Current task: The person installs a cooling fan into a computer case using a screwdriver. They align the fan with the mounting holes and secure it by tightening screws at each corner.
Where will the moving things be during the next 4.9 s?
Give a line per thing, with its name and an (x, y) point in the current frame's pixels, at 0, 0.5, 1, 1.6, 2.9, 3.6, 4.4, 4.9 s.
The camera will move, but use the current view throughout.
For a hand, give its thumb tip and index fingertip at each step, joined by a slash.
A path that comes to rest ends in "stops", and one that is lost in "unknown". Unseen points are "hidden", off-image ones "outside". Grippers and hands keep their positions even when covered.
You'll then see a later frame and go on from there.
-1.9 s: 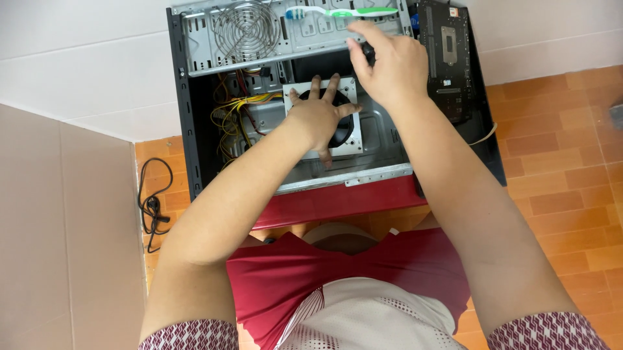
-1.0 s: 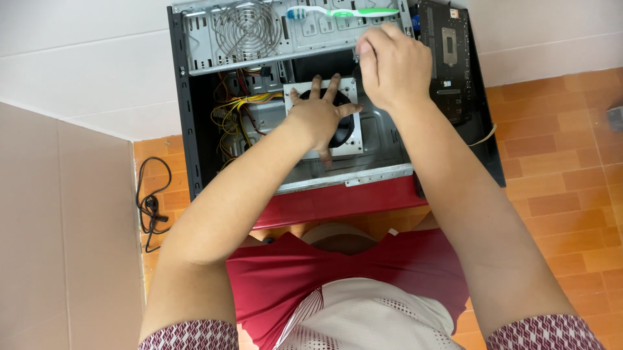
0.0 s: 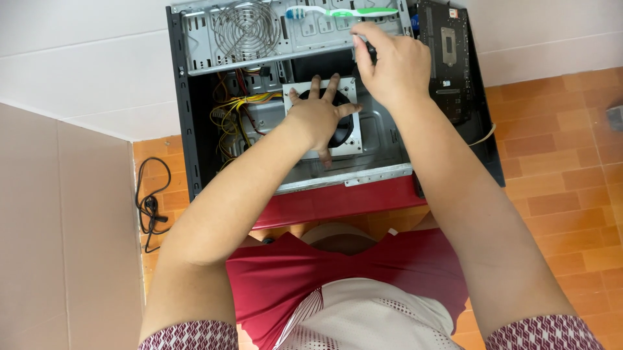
right hand: (360, 38)/(355, 33) (357, 43)/(347, 26) (364, 42)/(355, 15) (351, 42)/(355, 37) (362, 38)/(368, 49) (352, 39)/(367, 47) (362, 46)/(360, 19) (367, 35)/(366, 13)

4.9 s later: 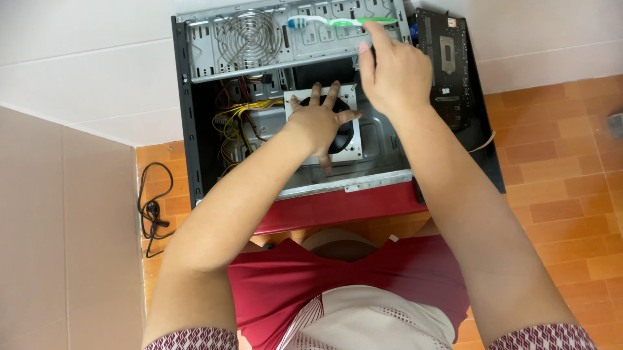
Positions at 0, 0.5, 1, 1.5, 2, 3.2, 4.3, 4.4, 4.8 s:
black-handled screwdriver: (373, 57) (362, 61) (361, 58) (361, 61) (361, 65) hidden hidden hidden hidden
right hand: (366, 44)/(366, 23) (350, 51)/(357, 46) (355, 52)/(354, 41) (361, 57)/(351, 37) (361, 48)/(362, 54) (362, 70)/(375, 80) (376, 74)/(368, 77) (375, 69)/(368, 77) (373, 62)/(378, 78)

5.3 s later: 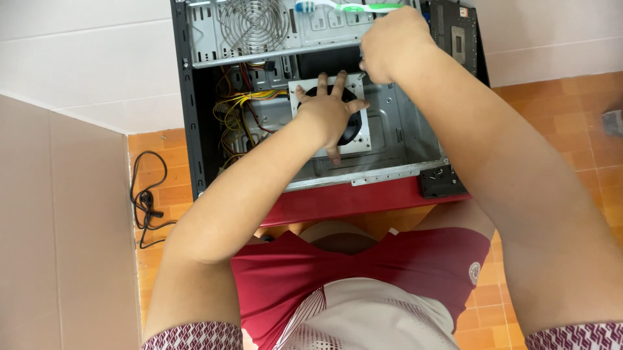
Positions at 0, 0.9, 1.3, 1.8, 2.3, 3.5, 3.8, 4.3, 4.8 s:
black-handled screwdriver: (364, 70) (390, 52) (405, 52) (398, 46) (373, 93) (394, 51) (380, 41) stops
silver power supply with black cooling fan: (329, 115) (329, 115) (333, 116) (330, 104) (328, 94) (336, 106) stops
left hand: (335, 165)/(368, 101) (334, 167)/(368, 98) (342, 162)/(368, 96) (351, 147)/(369, 93) (355, 133)/(340, 51) (364, 150)/(365, 72) (363, 154)/(367, 77) (360, 154)/(367, 81) (359, 154)/(368, 84)
right hand: (369, 65)/(384, 64) (377, 67)/(388, 44) (401, 28)/(413, 17) (386, 36)/(384, 38) (355, 99)/(371, 94) (393, 38)/(388, 25) (386, 24)/(381, 15) (379, 27)/(378, 19) (373, 34)/(372, 27)

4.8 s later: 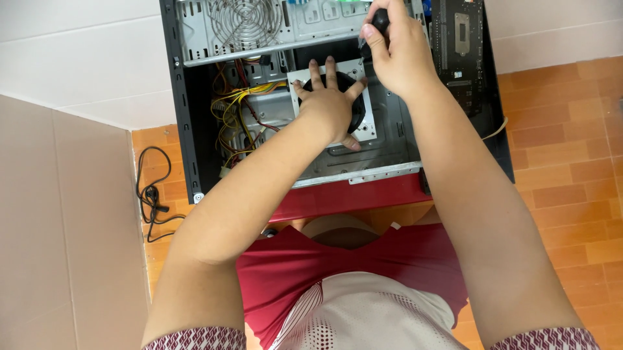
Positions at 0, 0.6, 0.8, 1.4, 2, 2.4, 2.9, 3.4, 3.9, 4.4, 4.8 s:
black-handled screwdriver: (372, 37) (368, 35) (377, 32) (378, 32) (363, 41) (364, 45) (367, 50) (363, 51) hidden hidden hidden
right hand: (368, 27)/(367, 20) (358, 25)/(364, 23) (363, 19)/(382, 19) (367, 18)/(370, 7) (361, 26)/(361, 24) (327, 39)/(338, 37) (369, 11)/(381, 18) (359, 45)/(376, 31) (355, 38)/(367, 32) (365, 32)/(375, 34) (364, 30)/(368, 21)

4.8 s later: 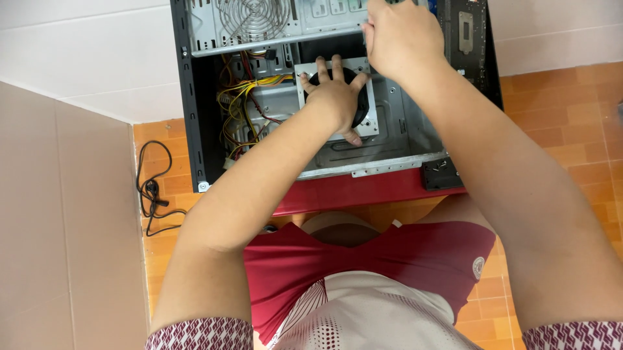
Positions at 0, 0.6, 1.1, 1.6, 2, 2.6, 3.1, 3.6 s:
black-handled screwdriver: hidden hidden (402, 32) (390, 5) (381, 34) (374, 65) (366, 72) (363, 80)
left hand: (357, 148)/(365, 75) (359, 148)/(368, 70) (358, 151)/(367, 75) (362, 150)/(367, 60) (345, 103)/(335, 46) (273, 106)/(284, 61) (306, 107)/(292, 67) (312, 105)/(292, 61)
right hand: (371, 25)/(375, 16) (368, 21)/(376, 13) (396, 17)/(392, 23) (403, 19)/outside (364, 57)/(366, 31) (367, 74)/(384, 55) (364, 83)/(375, 58) (364, 90)/(370, 55)

